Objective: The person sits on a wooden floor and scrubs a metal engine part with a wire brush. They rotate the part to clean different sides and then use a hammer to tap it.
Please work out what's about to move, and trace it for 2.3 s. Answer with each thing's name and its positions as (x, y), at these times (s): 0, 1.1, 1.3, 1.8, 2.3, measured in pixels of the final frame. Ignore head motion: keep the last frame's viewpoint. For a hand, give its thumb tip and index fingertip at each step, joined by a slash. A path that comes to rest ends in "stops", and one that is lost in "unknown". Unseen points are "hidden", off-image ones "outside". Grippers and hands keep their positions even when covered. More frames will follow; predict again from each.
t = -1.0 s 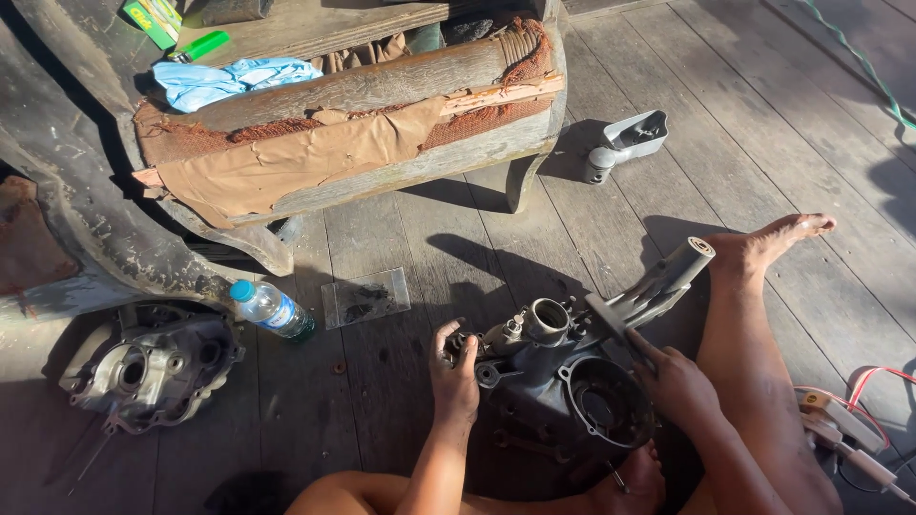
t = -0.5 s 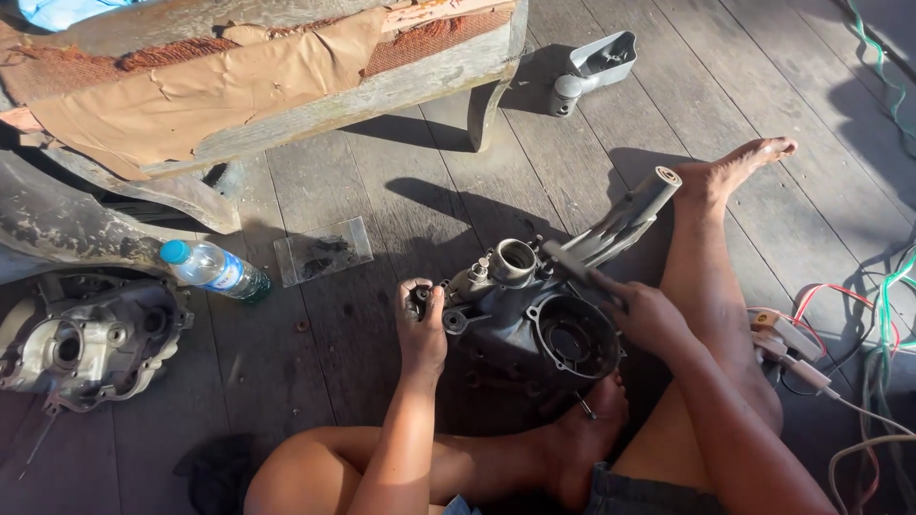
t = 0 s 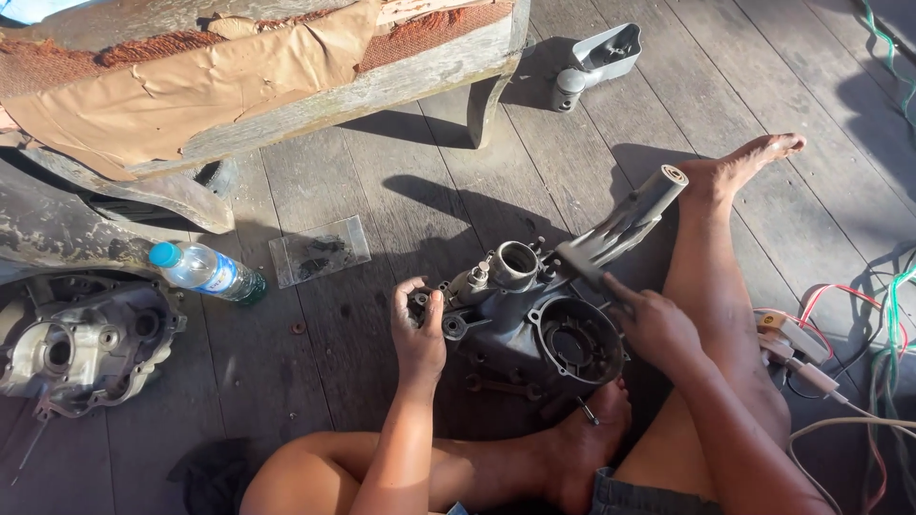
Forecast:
right hand: (617, 312)/(611, 276) (643, 303)/(622, 270) (634, 317)/(618, 278) (632, 330)/(616, 290) (622, 326)/(612, 286)

